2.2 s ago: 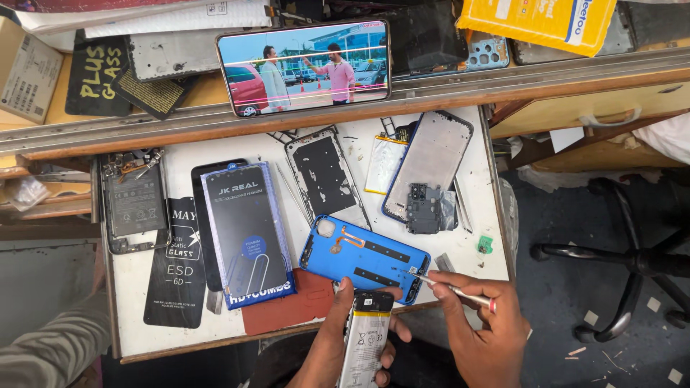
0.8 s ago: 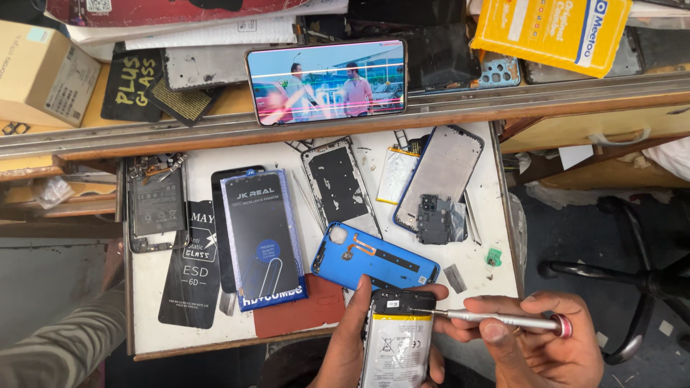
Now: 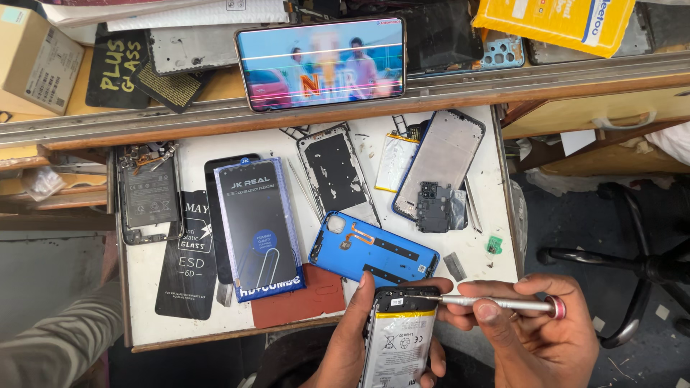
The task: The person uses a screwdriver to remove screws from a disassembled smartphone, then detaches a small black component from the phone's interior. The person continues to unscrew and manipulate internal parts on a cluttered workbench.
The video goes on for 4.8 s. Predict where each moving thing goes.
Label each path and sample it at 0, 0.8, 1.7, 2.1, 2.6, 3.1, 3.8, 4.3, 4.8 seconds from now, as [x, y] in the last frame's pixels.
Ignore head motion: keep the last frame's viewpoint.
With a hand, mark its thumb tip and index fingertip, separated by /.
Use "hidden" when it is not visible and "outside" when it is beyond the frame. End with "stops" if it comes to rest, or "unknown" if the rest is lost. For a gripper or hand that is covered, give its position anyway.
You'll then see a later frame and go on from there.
opened smartphone with exposed battery: [398, 348] [397, 349] [397, 343] [393, 347] [387, 336] [383, 344] [373, 342] [373, 339] [390, 346]
silver precision screwdriver with red cap: [491, 303] [488, 304] [478, 324] [466, 328] [458, 324] [460, 326] [472, 296] [487, 304] [484, 315]
left hand: [361, 273]/[442, 284] [361, 272]/[442, 284] [364, 272]/[437, 284] [362, 280]/[428, 293] [356, 284]/[406, 292] [358, 279]/[418, 300] [346, 275]/[403, 289] [339, 267]/[403, 275] [352, 272]/[434, 281]
right hand: [489, 300]/[516, 284] [482, 302]/[518, 287] [470, 340]/[499, 315] [454, 328]/[475, 311] [460, 324]/[469, 302] [452, 314]/[481, 316] [459, 295]/[478, 291] [478, 302]/[506, 291] [480, 308]/[505, 296]

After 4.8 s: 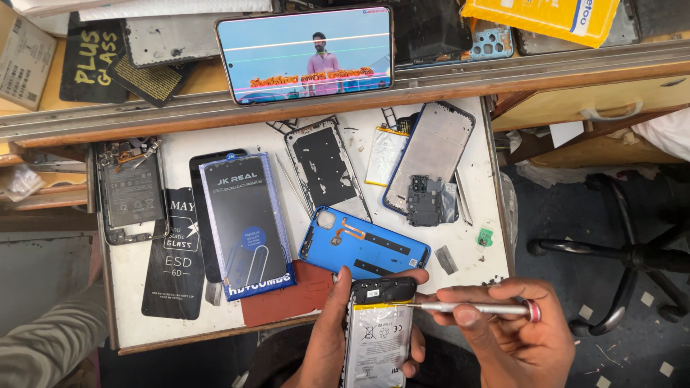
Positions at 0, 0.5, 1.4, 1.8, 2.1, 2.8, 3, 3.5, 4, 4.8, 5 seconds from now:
silver precision screwdriver with red cap: [472, 308] [468, 305] [462, 306] [447, 332] [452, 324] [442, 323] [434, 326] [449, 334] [459, 301] [479, 305] [478, 304]
left hand: [339, 268]/[422, 275] [339, 270]/[422, 279] [339, 270]/[421, 277] [344, 273]/[413, 274] [345, 274]/[414, 285] [345, 278]/[405, 286] [349, 282]/[399, 290] [353, 286]/[412, 305] [340, 278]/[400, 293] [342, 271]/[428, 279] [343, 272]/[430, 284]
right hand: [468, 302]/[493, 289] [465, 299]/[488, 287] [460, 301]/[487, 287] [419, 324]/[430, 321] [432, 323]/[450, 304] [422, 310]/[435, 301] [426, 334]/[429, 318] [448, 326]/[472, 319] [447, 302]/[468, 297] [473, 310]/[501, 298] [474, 308]/[500, 295]

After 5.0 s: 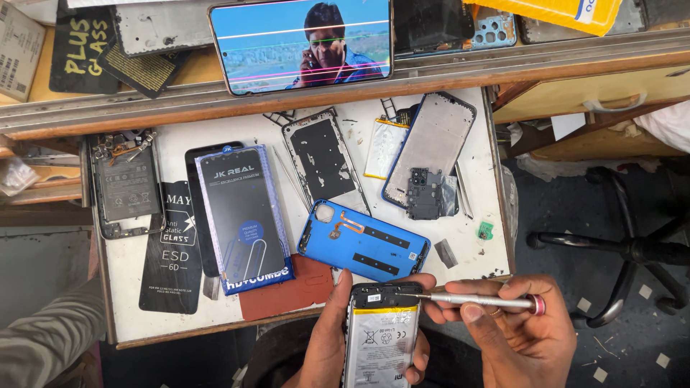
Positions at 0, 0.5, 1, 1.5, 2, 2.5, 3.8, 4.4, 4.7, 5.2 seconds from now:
opened smartphone with exposed battery: [382, 344] [383, 346] [383, 344] [383, 344] [383, 344] [381, 343] [375, 323] [342, 333] stops
silver precision screwdriver with red cap: [477, 300] [474, 297] [473, 296] [472, 295] [472, 294] [478, 301] [446, 309] [477, 301] [460, 303] [463, 302]
left hand: [339, 268]/[428, 280] [339, 268]/[429, 280] [340, 268]/[428, 279] [340, 268]/[428, 278] [340, 269]/[427, 279] [340, 268]/[424, 277] [341, 276]/[391, 275] [304, 270]/[372, 272] [304, 263]/[374, 267] [308, 264]/[376, 266]
right hand: [472, 304]/[499, 291] [474, 300]/[496, 288] [478, 299]/[498, 286] [476, 299]/[498, 285] [475, 297]/[497, 283] [471, 304]/[503, 296] [441, 316]/[462, 292] [465, 299]/[492, 292] [448, 302]/[468, 296] [449, 298]/[472, 289]

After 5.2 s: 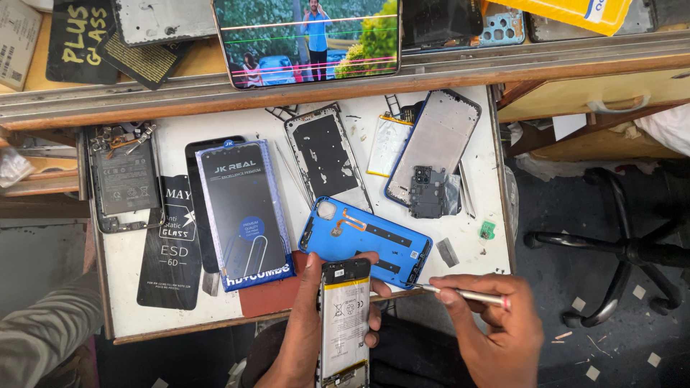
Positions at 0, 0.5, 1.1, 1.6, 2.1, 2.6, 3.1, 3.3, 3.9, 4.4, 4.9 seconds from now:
opened smartphone with exposed battery: [345, 325] [372, 339] [377, 340] [377, 337] [379, 334] [378, 334] [379, 335] [380, 335] [382, 334] [378, 328] [372, 319]
silver precision screwdriver with red cap: [464, 294] [474, 300] [474, 298] [475, 299] [476, 302] [476, 300] [477, 300] [477, 298] [478, 311] [452, 310] [450, 309]
left hand: [308, 255]/[376, 259] [330, 262]/[419, 269] [334, 265]/[420, 273] [336, 261]/[420, 269] [339, 262]/[419, 267] [339, 263]/[419, 267] [340, 262]/[419, 268] [340, 262]/[422, 266] [343, 263]/[420, 265] [340, 268]/[410, 276] [334, 262]/[404, 272]
right hand: [450, 291]/[473, 282] [471, 295]/[496, 279] [474, 287]/[497, 276] [471, 288]/[498, 281] [471, 288]/[502, 282] [473, 287]/[502, 279] [474, 284]/[502, 279] [477, 283]/[501, 276] [472, 297]/[514, 294] [427, 323]/[467, 301] [431, 295]/[463, 281]

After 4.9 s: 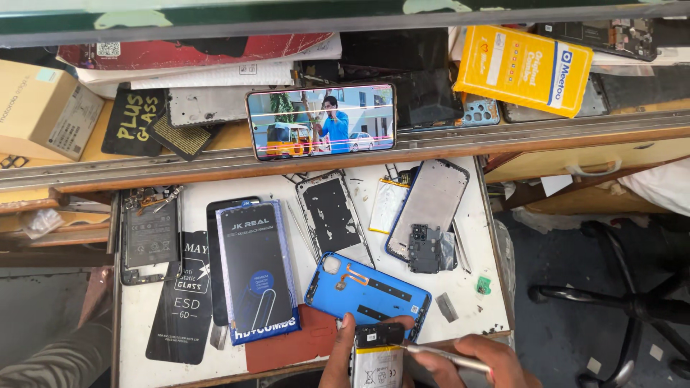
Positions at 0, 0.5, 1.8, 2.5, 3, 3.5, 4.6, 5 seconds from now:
opened smartphone with exposed battery: [378, 366] [380, 378] [369, 372] [381, 380] stops
silver precision screwdriver with red cap: [453, 358] [455, 372] [476, 335] [481, 331] [479, 331] [481, 333] stops
left hand: [343, 309]/[408, 320] [348, 314]/[413, 328] [335, 300]/[395, 313] [345, 302]/[417, 324] stops
right hand: [435, 344]/[464, 330] [426, 371]/[417, 348] [462, 336]/[488, 321] [477, 332]/[500, 317] [476, 332]/[498, 315] [474, 335]/[504, 318] [471, 339]/[503, 322] [472, 342]/[507, 322]

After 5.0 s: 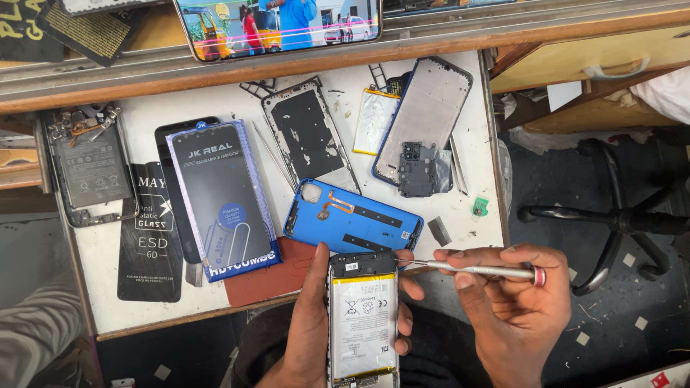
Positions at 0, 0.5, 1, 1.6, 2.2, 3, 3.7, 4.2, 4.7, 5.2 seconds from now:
opened smartphone with exposed battery: [363, 322] [362, 323] [363, 323] [358, 305] [353, 305] [350, 306] [351, 307] [361, 316] stops
silver precision screwdriver with red cap: [474, 268] [476, 268] [456, 290] [443, 279] [451, 284] [463, 265] [483, 269] [483, 274] [477, 274] [476, 274]
left hand: [319, 245]/[406, 254] [318, 244]/[406, 256] [322, 250]/[401, 261] [314, 253]/[394, 266] [315, 245]/[390, 257] [311, 238]/[378, 245] [311, 237]/[383, 245] [315, 238]/[404, 248] stops
right hand: [463, 273]/[505, 250] [465, 271]/[505, 251] [443, 304]/[474, 285] [431, 282]/[463, 266] [434, 271]/[447, 261] [449, 264]/[471, 252] [473, 266]/[502, 252] [474, 269]/[512, 255] [466, 273]/[505, 255] [468, 273]/[506, 253]

